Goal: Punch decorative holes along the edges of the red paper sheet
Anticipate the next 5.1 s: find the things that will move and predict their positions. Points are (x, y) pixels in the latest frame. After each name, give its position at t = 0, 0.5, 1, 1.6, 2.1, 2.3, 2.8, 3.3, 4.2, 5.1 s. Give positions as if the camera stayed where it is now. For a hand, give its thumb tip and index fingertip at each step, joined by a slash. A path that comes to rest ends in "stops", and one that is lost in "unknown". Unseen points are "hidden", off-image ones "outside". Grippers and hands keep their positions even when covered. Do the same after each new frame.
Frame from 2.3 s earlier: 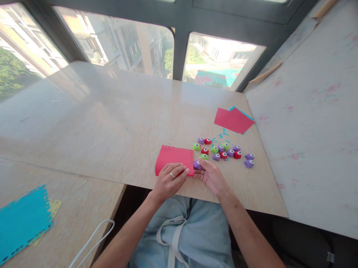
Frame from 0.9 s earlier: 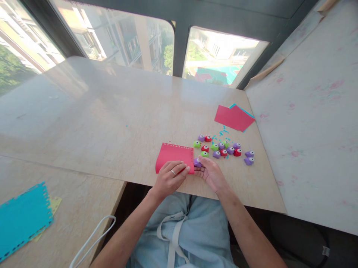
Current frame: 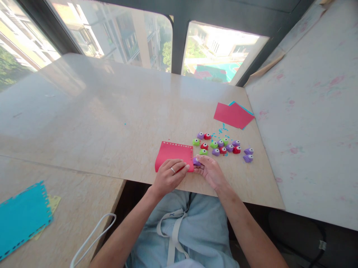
left hand: (185, 171)/(191, 169) (185, 172)/(191, 170) (186, 172)/(191, 171) (189, 175)/(192, 174) (189, 175)/(192, 173) (189, 175)/(193, 174) (190, 174)/(193, 173) (190, 173)/(193, 173) (190, 173)/(193, 173) (193, 178)/(192, 174)
right hand: (197, 157)/(196, 158) (194, 157)/(194, 160) (192, 163)/(192, 160) (193, 167)/(191, 159) (192, 166)/(191, 157) (194, 163)/(193, 158) (192, 159)/(193, 162) (193, 158)/(193, 162) (191, 166)/(192, 162) (200, 165)/(201, 163)

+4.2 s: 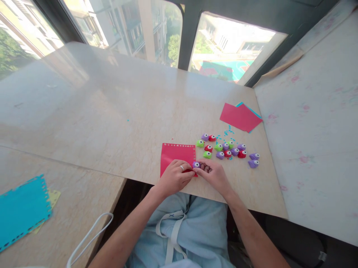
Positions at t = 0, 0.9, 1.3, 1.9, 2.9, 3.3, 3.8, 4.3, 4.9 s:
purple craft punch: (196, 165) (204, 166) (204, 166) (223, 163) (225, 161) stops
bunch of red and purple punches: (250, 158) (250, 158) (250, 158) (250, 158) (250, 158) (250, 158) (250, 158) (246, 155) (242, 153)
left hand: (192, 176)/(195, 176) (195, 181)/(195, 177) (203, 171)/(199, 158) (199, 169)/(200, 163) (195, 167)/(198, 168) (196, 168)/(198, 168) (203, 164)/(204, 157) (212, 160)/(215, 134) (213, 153)/(218, 137)
right hand: (194, 168)/(195, 163) (203, 168)/(204, 166) (205, 170)/(204, 166) (224, 165)/(224, 161) (232, 163)/(228, 161) (247, 165)/(242, 161) (259, 175)/(254, 173) (244, 154)/(250, 146) (238, 151)/(240, 147)

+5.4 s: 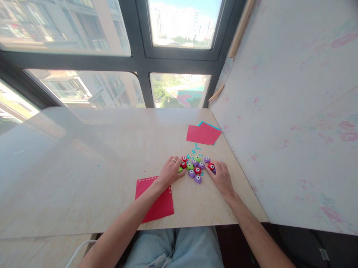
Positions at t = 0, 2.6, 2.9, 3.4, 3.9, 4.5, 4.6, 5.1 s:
bunch of two green punches and one purple: (180, 169) (62, 181) (59, 180) (58, 180) (55, 183) stops
bunch of red and purple punches: (212, 167) hidden (213, 172) (215, 171) (219, 174) (220, 178) stops
left hand: (184, 169)/(183, 165) (69, 176)/(65, 179) (68, 175)/(64, 178) (67, 174)/(64, 174) (106, 162)/(105, 155) (173, 181)/(177, 176) (181, 184)/(185, 176) (202, 192)/(202, 175)

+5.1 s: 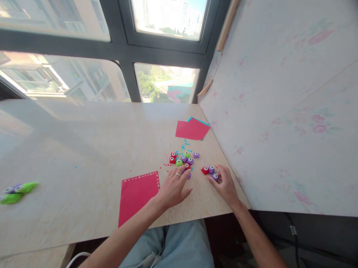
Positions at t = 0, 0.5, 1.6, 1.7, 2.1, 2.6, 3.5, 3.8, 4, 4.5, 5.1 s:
purple craft punch: (189, 176) (189, 176) (188, 174) (188, 175) (195, 185) stops
bunch of red and purple punches: (210, 173) (210, 172) (211, 173) (211, 172) (205, 170) (198, 161) (196, 158) (196, 158) (196, 158) (197, 162) (198, 161)
left hand: (191, 188)/(191, 171) (188, 185)/(191, 175) (184, 183)/(190, 174) (185, 184)/(191, 175) (191, 192)/(198, 182) (191, 173)/(191, 159) (191, 166)/(190, 164) (191, 165)/(190, 164) (190, 166)/(189, 163) (188, 166)/(185, 161) (185, 168)/(184, 165)
right hand: (210, 176)/(215, 166) (216, 181)/(214, 176) (214, 181)/(216, 170) (212, 181)/(216, 168) (200, 171)/(204, 158) (195, 160)/(195, 151) (195, 158)/(195, 154) stops

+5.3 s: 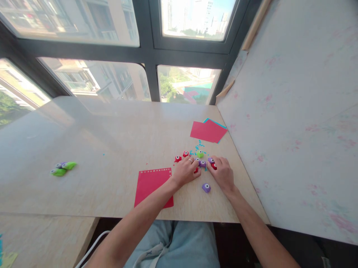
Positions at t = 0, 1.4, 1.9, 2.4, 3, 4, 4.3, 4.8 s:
bunch of red and purple punches: (213, 163) (117, 156) (84, 168) (80, 163) (82, 160) stops
bunch of green, purple and red punches: (196, 169) (87, 178) (77, 185) (73, 185) (69, 178) (60, 180) stops
left hand: (198, 168)/(196, 167) (85, 177)/(81, 180) (72, 183)/(69, 186) (70, 180)/(54, 174) (70, 172)/(57, 165) (161, 160)/(159, 150) (191, 163)/(189, 149) (189, 155)/(187, 156)
right hand: (210, 162)/(211, 158) (110, 157)/(111, 154) (79, 169)/(81, 167) (74, 165)/(73, 159) (91, 154)/(86, 152) (203, 161)/(205, 153) (195, 159)/(200, 147) (195, 156)/(198, 153)

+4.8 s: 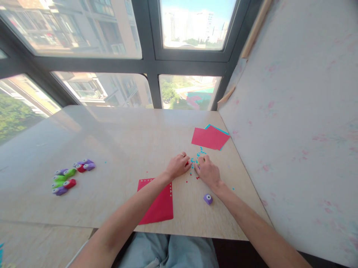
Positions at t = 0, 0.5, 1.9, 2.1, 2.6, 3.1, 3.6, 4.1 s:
pair of red craft punches: (187, 162) (184, 160) (93, 186) (92, 189) (89, 186) (86, 184) (89, 180) (82, 180)
bunch of one green punch and two purple: (199, 165) (199, 168) (151, 155) (124, 157) (102, 157) stops
left hand: (190, 162)/(188, 163) (186, 162)/(185, 163) (88, 185)/(90, 187) (84, 186)/(87, 188) (78, 186)/(80, 179) (78, 178)/(67, 173) (83, 176)/(77, 171) (87, 174)/(76, 166)
right hand: (197, 163)/(199, 161) (197, 165)/(199, 163) (145, 156)/(145, 152) (117, 159)/(117, 155) (95, 158)/(98, 157) (93, 162)/(93, 151) (138, 153)/(141, 146) (205, 198)/(205, 188)

